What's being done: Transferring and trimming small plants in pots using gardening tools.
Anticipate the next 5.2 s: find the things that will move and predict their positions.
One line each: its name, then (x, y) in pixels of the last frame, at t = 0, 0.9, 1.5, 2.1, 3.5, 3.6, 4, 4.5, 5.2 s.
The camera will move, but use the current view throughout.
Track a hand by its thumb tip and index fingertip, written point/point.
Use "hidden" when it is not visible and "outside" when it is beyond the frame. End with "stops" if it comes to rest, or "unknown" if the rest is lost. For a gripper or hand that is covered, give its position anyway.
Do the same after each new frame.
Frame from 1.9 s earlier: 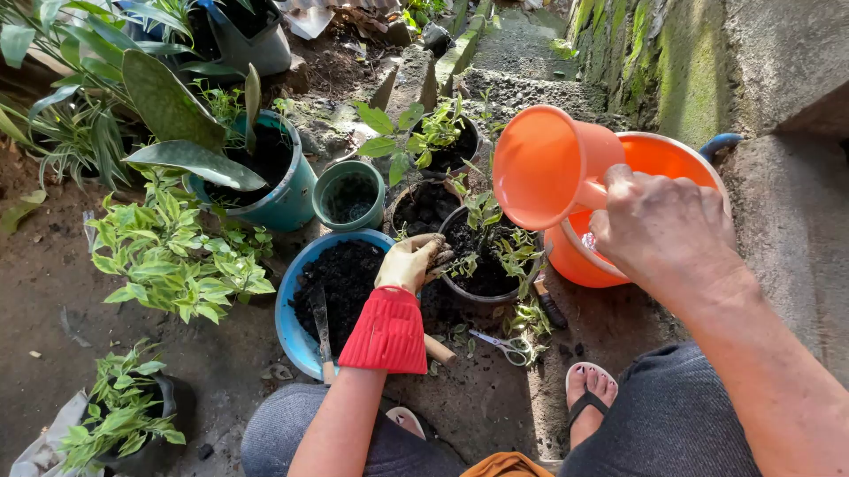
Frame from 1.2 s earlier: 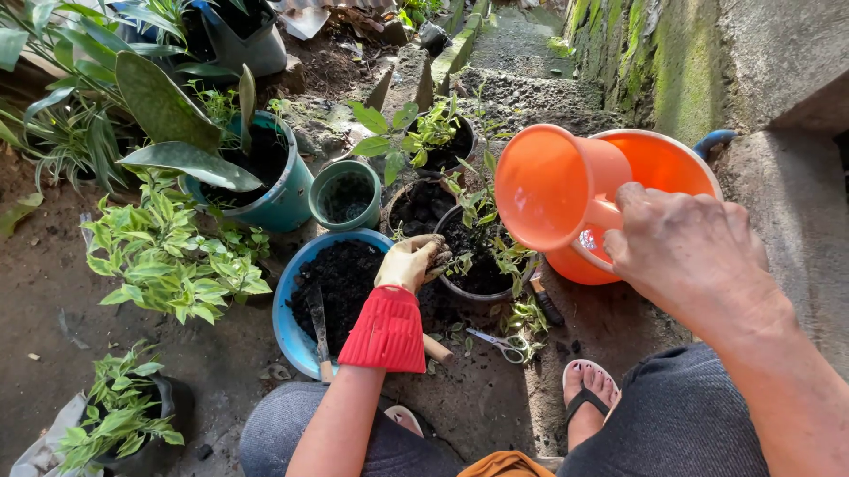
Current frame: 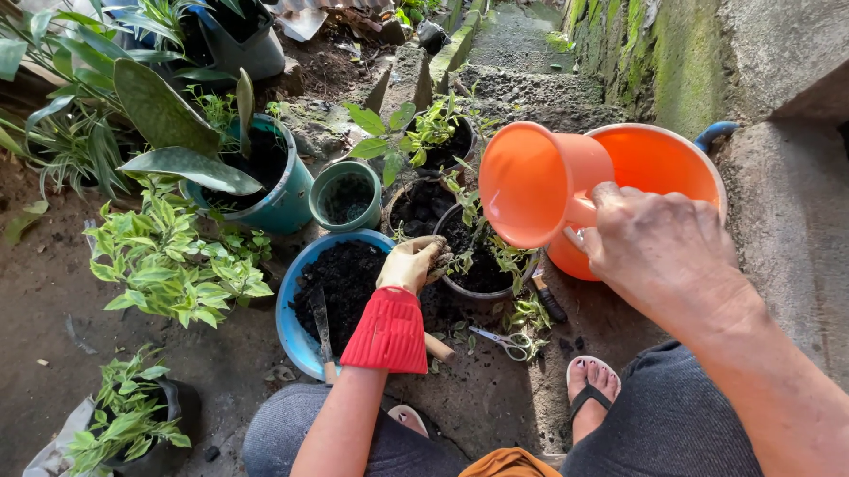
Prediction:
orange plastic water dipper: (544, 183) (568, 190) (572, 190) (565, 217) (556, 205) (557, 197) (551, 195) (521, 196) (535, 183)
right hand: (592, 228)/(610, 214) (634, 239)/(662, 229) (639, 236)/(660, 226) (621, 247)/(639, 230) (620, 240)/(636, 224) (621, 234)/(643, 219) (623, 241)/(649, 225) (564, 235)/(566, 229) (579, 222)/(590, 215)

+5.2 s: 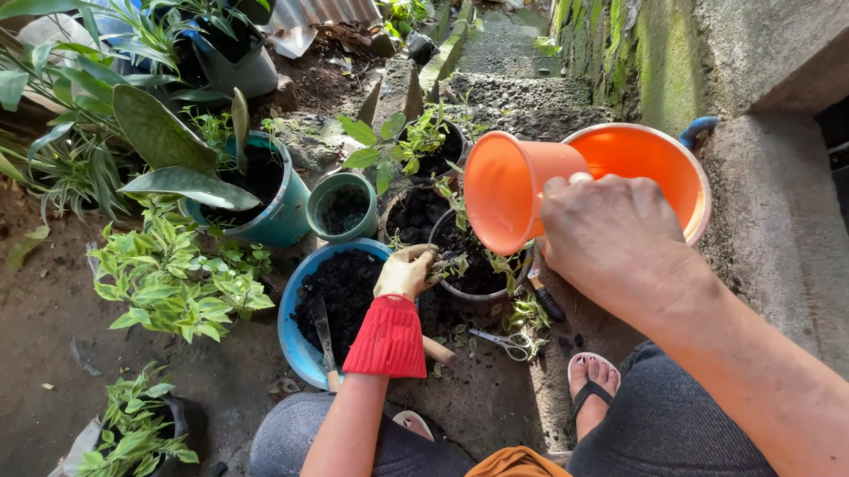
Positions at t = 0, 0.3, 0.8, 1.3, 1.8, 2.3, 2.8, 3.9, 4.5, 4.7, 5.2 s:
orange plastic water dipper: (520, 188) (511, 171) (536, 166) (576, 175) (526, 195) (524, 201) (531, 195) (548, 210) (543, 219) (528, 233) (515, 206)
right hand: (564, 224)/(575, 216) (543, 201)/(547, 203) (587, 191)/(633, 191) (641, 201)/(658, 197) (585, 213)/(599, 197) (588, 223)/(596, 204) (587, 220)/(607, 213) (599, 225)/(615, 225) (594, 231)/(609, 234) (573, 245)/(586, 250) (572, 219)/(584, 224)

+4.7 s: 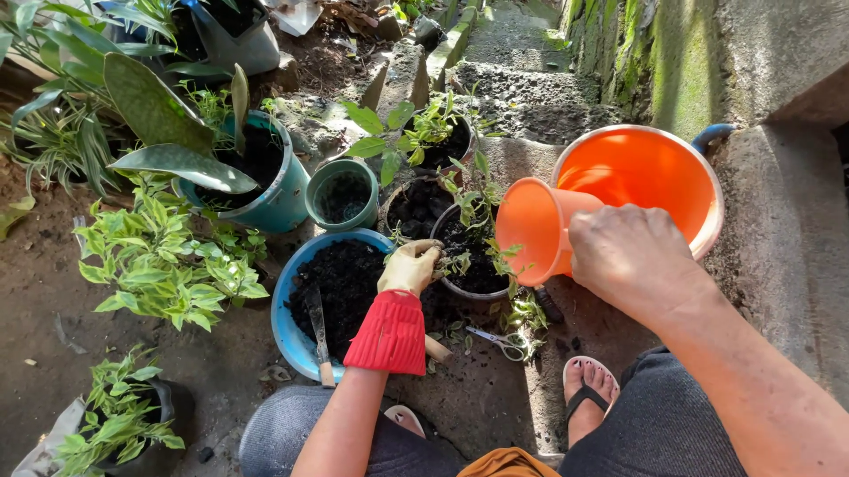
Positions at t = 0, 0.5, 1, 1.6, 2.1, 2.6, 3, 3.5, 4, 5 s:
orange plastic water dipper: (544, 231) (536, 201) (529, 196) (619, 161) (620, 228) (621, 212) stops
left hand: (436, 246)/(440, 243) (440, 247)/(441, 246) (442, 249)/(444, 247) (437, 250)/(440, 248) (425, 259)/(433, 254) (435, 269)/(438, 264) (441, 271)/(444, 281) (455, 289)/(444, 295) (442, 266)/(428, 271) (467, 290)/(452, 292)
right hand: (586, 246)/(599, 251) (587, 219)/(599, 225) (567, 218)/(584, 218) (658, 189)/(683, 184) (650, 229)/(660, 237) (662, 212)/(682, 202) (719, 176)/(725, 175) (669, 194)/(690, 175) (648, 205)/(669, 185) (606, 218)/(625, 197)

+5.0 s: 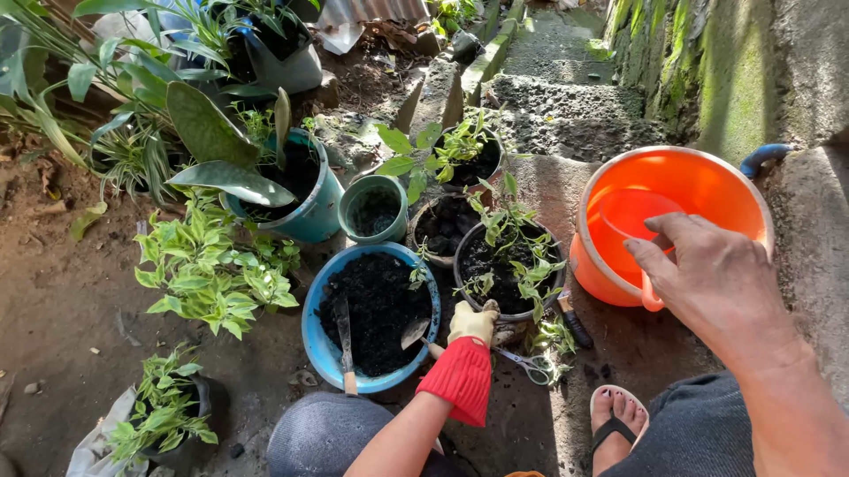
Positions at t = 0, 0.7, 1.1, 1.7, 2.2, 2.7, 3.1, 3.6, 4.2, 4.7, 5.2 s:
wooden-handled pointed trowel: (426, 341) (426, 341) (426, 341) (426, 341) (426, 341) (437, 342) (437, 341) (450, 332) (617, 263) (597, 249) (586, 252)
left hand: (494, 308)/(479, 310) (466, 292)/(461, 286) (457, 278)/(457, 277) (469, 281)/(448, 273) (403, 257)/(398, 254) (373, 249)/(371, 254) (351, 250)/(349, 242) (365, 251)/(363, 257) (443, 285)/(440, 293) (535, 318)/(531, 293) (533, 317)/(530, 290)
right hand: (636, 248)/(658, 227) (632, 266)/(620, 244) (627, 262)/(636, 247) (625, 263)/(619, 241) (541, 331)/(566, 329) (461, 377)/(463, 361) (453, 382)/(468, 370) (469, 364)/(488, 354) (648, 293)/(680, 286) (635, 275)/(651, 276) (623, 276)/(640, 275)

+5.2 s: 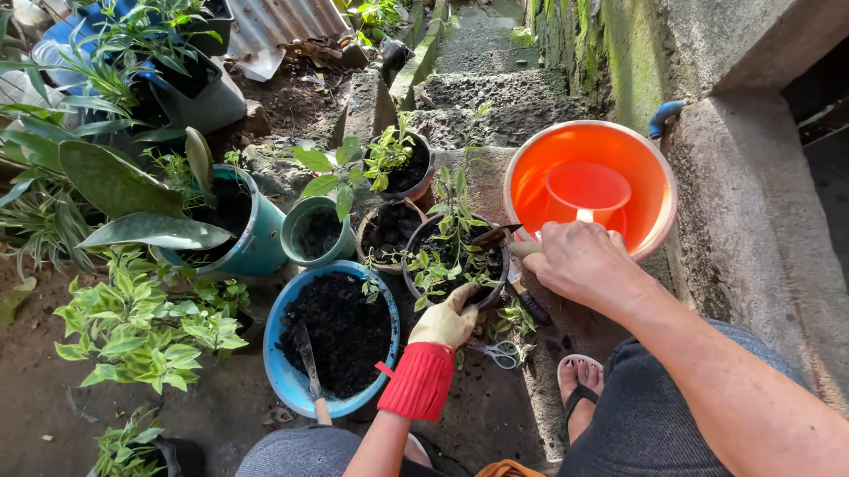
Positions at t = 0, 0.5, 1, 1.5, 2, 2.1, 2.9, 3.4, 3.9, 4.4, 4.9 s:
wooden-handled pointed trowel: (508, 238) (519, 222) (535, 215) (532, 224) (548, 193) (563, 183) (522, 125) (501, 155) (493, 159) (489, 154) (579, 143)
left hand: (476, 311)/(470, 284) (472, 312)/(468, 291) (431, 298)/(422, 291) (421, 295)/(410, 281) (390, 286)/(390, 273) (387, 284)/(383, 271) (374, 274)/(367, 257) (377, 275)/(370, 259) (379, 271)/(371, 253) (367, 267)/(353, 247) (375, 266)/(363, 250)
right hand: (535, 256)/(554, 251) (547, 239)/(564, 237) (561, 232)/(574, 233) (578, 249)/(543, 239) (588, 214)/(607, 222) (600, 207)/(618, 219) (601, 177)/(572, 188) (549, 194)/(543, 213) (537, 191)/(540, 213) (533, 191)/(532, 206) (597, 180)/(614, 185)

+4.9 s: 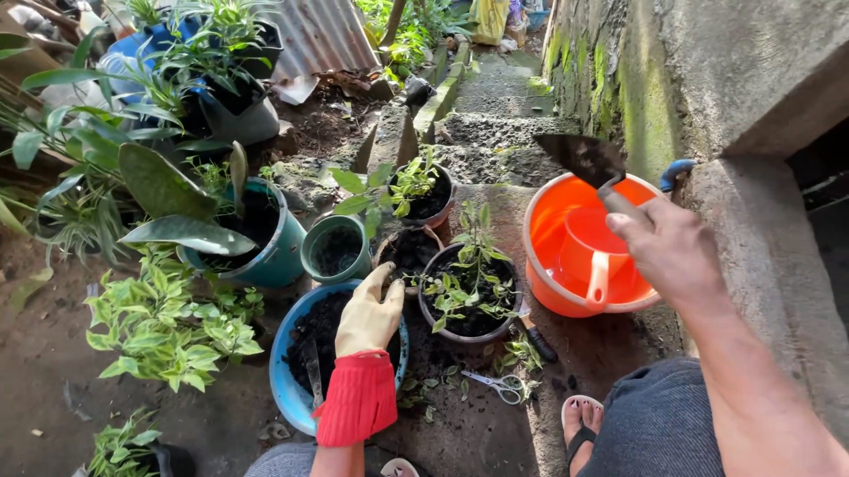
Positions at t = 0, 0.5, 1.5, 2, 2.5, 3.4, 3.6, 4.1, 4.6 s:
wooden-handled pointed trowel: (604, 183) (575, 216) (593, 236) (567, 242) (564, 277) (547, 263) (557, 261) (576, 262) (561, 266)
left hand: (399, 282)/(387, 266) (392, 269)/(388, 257) (391, 287)/(393, 277) (419, 298)/(418, 291) (433, 310)/(430, 299) (422, 301)/(418, 290) (422, 301)/(417, 290) (413, 293)/(413, 285) (424, 268)/(414, 242)
right hand: (618, 218)/(633, 225) (594, 247)/(618, 249) (623, 261)/(641, 266) (598, 273)/(617, 265) (585, 297)/(614, 301) (574, 285)/(602, 301) (583, 281)/(612, 304) (604, 297)/(608, 287) (572, 279)/(603, 295)

